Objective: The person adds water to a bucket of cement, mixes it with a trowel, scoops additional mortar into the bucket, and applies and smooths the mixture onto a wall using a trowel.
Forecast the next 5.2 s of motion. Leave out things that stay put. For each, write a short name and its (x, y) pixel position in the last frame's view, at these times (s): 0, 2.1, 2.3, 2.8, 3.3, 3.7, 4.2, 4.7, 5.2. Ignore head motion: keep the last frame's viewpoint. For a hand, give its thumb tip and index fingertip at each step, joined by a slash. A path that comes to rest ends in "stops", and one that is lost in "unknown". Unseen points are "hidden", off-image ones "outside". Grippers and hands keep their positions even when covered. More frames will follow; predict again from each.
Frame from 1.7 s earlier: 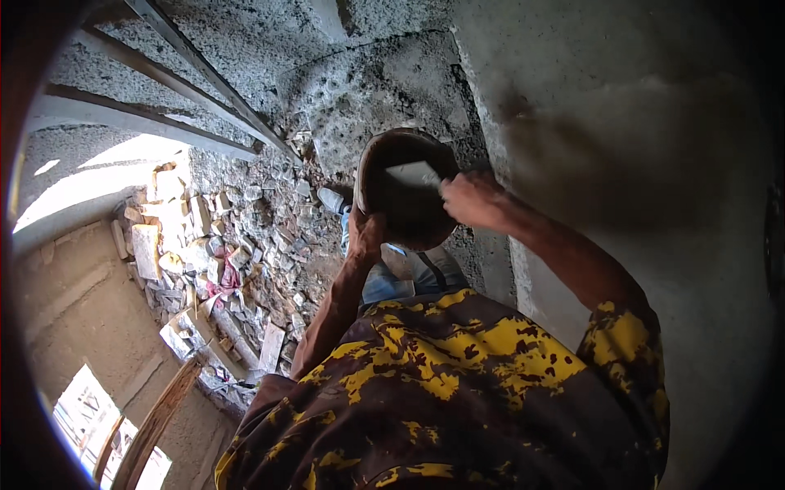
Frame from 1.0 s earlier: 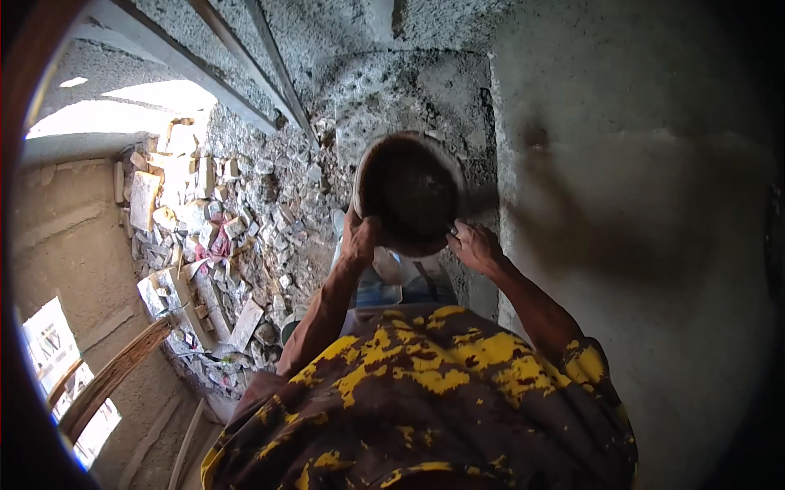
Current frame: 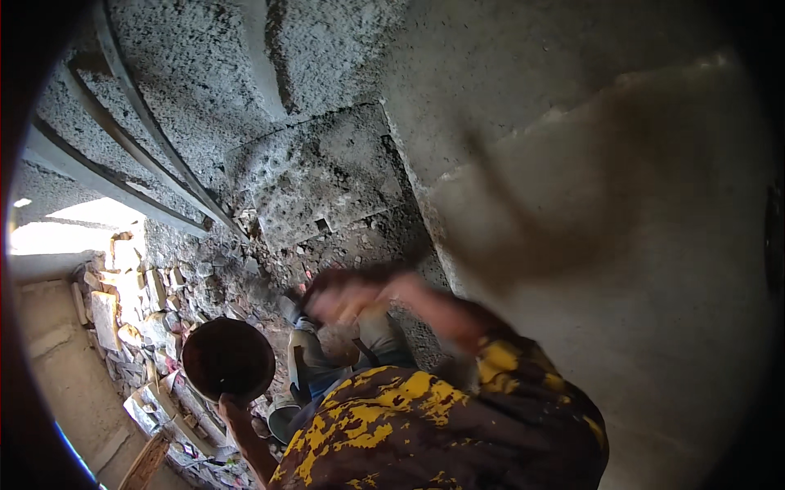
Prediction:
round mortar bucket: (228, 360) (227, 301) (224, 320) (270, 296) (314, 239) (239, 264) (209, 309) (274, 256) (301, 206)
steel trowel with wooden handle: (290, 307) (216, 309) (189, 356) (535, 111) (364, 197) (260, 263) (182, 319) (504, 62) (353, 155)
left hand: (239, 396)/(235, 394) (233, 342)/(228, 336) (238, 365)/(229, 355) (259, 333)/(255, 327) (287, 264)/(284, 248) (218, 303)/(219, 288) (226, 357)/(212, 348) (256, 289)/(256, 285) (280, 234)/(278, 212)
right hand: (345, 289)/(339, 298) (250, 320)/(256, 314) (231, 354)/(241, 351) (538, 157)/(536, 157) (345, 273)/(349, 270) (291, 289)/(297, 283) (230, 311)/(242, 311) (513, 114)/(514, 107) (340, 249)/(343, 245)

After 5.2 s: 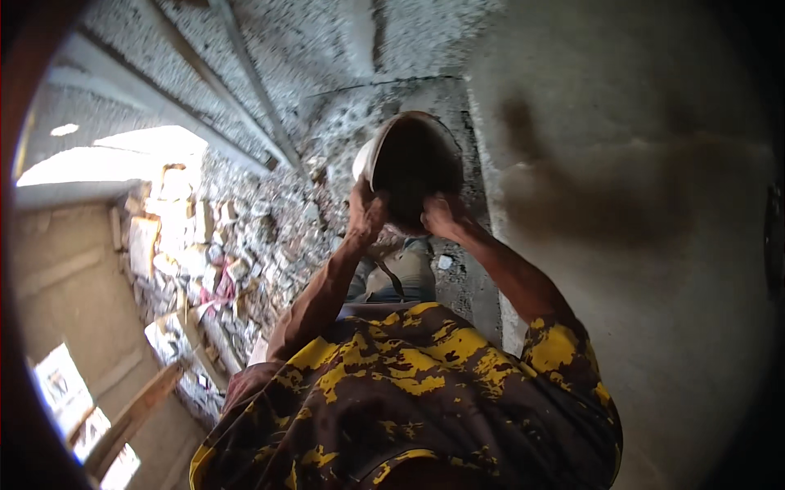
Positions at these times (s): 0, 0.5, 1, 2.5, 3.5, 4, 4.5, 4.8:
round mortar bucket: (410, 169) (325, 196) (285, 256) (313, 178) (403, 145) (350, 160) (309, 208) (350, 192)
steel trowel with wooden handle: (470, 135) (345, 193) (274, 229) (319, 159) (353, 158) (368, 157) (465, 60) (523, 14)
left hand: (385, 191)/(384, 169) (300, 229)/(300, 219) (281, 288)/(275, 280) (292, 202)/(292, 192) (380, 162)/(375, 152) (321, 180)/(324, 173) (295, 230)/(294, 226) (331, 215)/(328, 213)
right hand: (430, 215)/(432, 212) (373, 221)/(379, 221) (335, 229)/(338, 231) (354, 181)/(361, 178) (432, 169)/(434, 164) (391, 189)/(396, 184) (482, 80)/(476, 85) (529, 46)/(530, 49)

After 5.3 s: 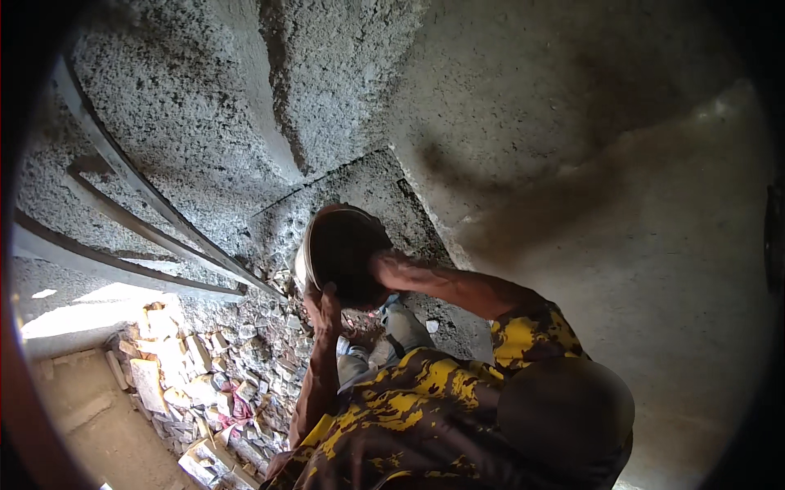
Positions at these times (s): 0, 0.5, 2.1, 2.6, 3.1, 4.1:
round mortar bucket: (343, 256) (279, 315) (315, 319) (258, 336) (294, 306) (309, 337)
steel trowel with wooden handle: (343, 202) (291, 310) (331, 322) (257, 371) (543, 81) (319, 326)
left hand: (330, 287)/(325, 270) (264, 352)/(262, 341) (295, 348)/(290, 328) (280, 385)/(271, 380) (287, 344)/(284, 338) (289, 367)/(285, 347)
right hand: (380, 280)/(384, 276) (325, 322)/(326, 315) (353, 327)/(358, 322) (304, 348)/(311, 341) (533, 125)/(532, 129) (352, 344)/(355, 339)

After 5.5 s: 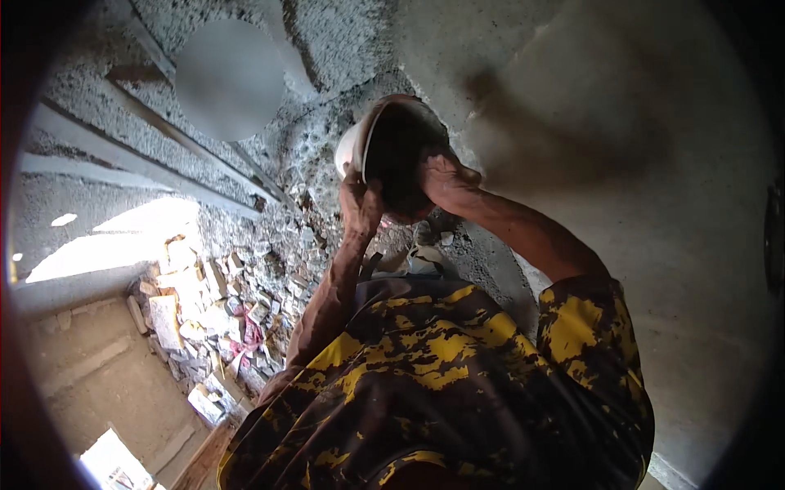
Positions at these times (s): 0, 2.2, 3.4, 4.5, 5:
round mortar bucket: (392, 157) (367, 168) (295, 170) (268, 173) (304, 207)
steel trowel with wooden handle: hidden (373, 132) (291, 134) (319, 155) (327, 219)
left hand: (376, 181)/(371, 160) (337, 187)/(336, 167) (277, 209)/(275, 191) (261, 215)/(238, 190) (278, 241)/(280, 226)
right hand: (447, 160)/(444, 153) (387, 158)/(394, 158) (308, 165)/(312, 165) (339, 174)/(337, 166) (349, 248)/(352, 224)

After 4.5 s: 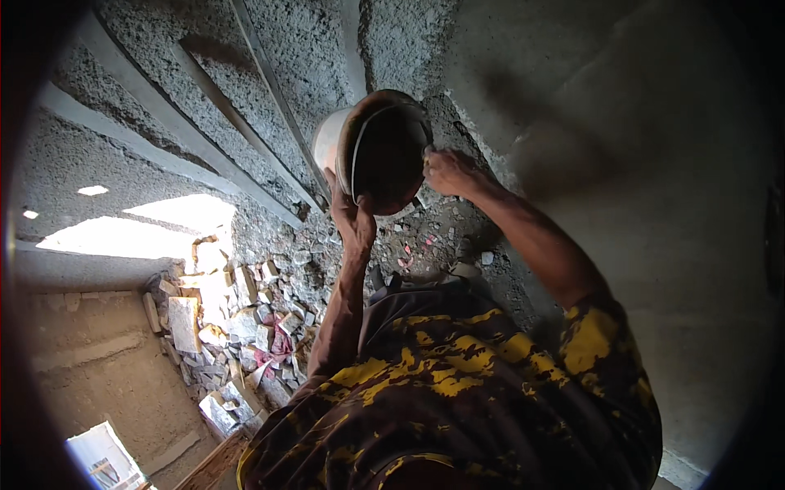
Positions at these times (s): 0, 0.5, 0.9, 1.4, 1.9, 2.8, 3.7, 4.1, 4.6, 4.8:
round mortar bucket: (375, 152) (397, 194) (373, 208) (327, 253) (416, 164) (457, 129) (371, 208) (425, 149) (394, 215) (376, 245)
steel trowel with wooden handle: (411, 148) (407, 213) (392, 216) (365, 191) (604, 84) (451, 146) (577, 116) (629, 109) (583, 69) (607, 39)
left hand: (367, 189)/(335, 167) (371, 223)/(367, 211) (354, 242)/(348, 235) (341, 285)/(336, 280) (402, 184)/(389, 182) (419, 150)/(419, 139) (366, 246)/(365, 245) (402, 178)/(398, 170) (374, 240)/(369, 234) (385, 258)/(369, 251)
right hand: (430, 168)/(427, 161) (429, 240)/(430, 220) (420, 236)/(422, 224) (435, 157)/(436, 161) (619, 121)/(621, 119) (446, 171)/(449, 173) (577, 63)/(566, 64) (642, 139)/(640, 142) (602, 88)/(604, 88) (635, 59)/(637, 59)

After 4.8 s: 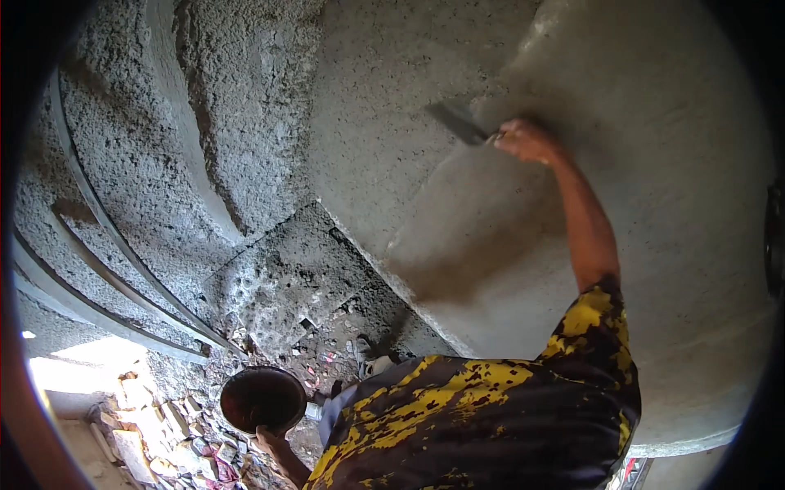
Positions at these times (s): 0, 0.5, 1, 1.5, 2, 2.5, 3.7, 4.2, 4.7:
round mortar bucket: (264, 402) (265, 363) (257, 423) (292, 316) (298, 308) (259, 337) (302, 463) (272, 388) (247, 402)
steel trowel with wooden handle: (465, 126) (494, 62) (423, 168) (361, 265) (319, 309) (289, 341) (588, 109) (458, 142) (445, 96)
left hand: (275, 413)/(260, 407) (278, 403)/(259, 394) (280, 438)/(262, 432) (291, 356)/(282, 349) (292, 343)/(274, 325) (243, 384)/(234, 365) (301, 463)/(295, 463) (284, 415)/(275, 414) (259, 416)/(246, 416)
right hand: (502, 142)/(506, 137) (534, 112)/(540, 93) (476, 217)/(476, 212) (417, 274)/(405, 262) (322, 294)/(314, 279) (295, 355)/(297, 348) (562, 157)/(556, 161) (490, 166)/(496, 160) (495, 139)/(501, 120)

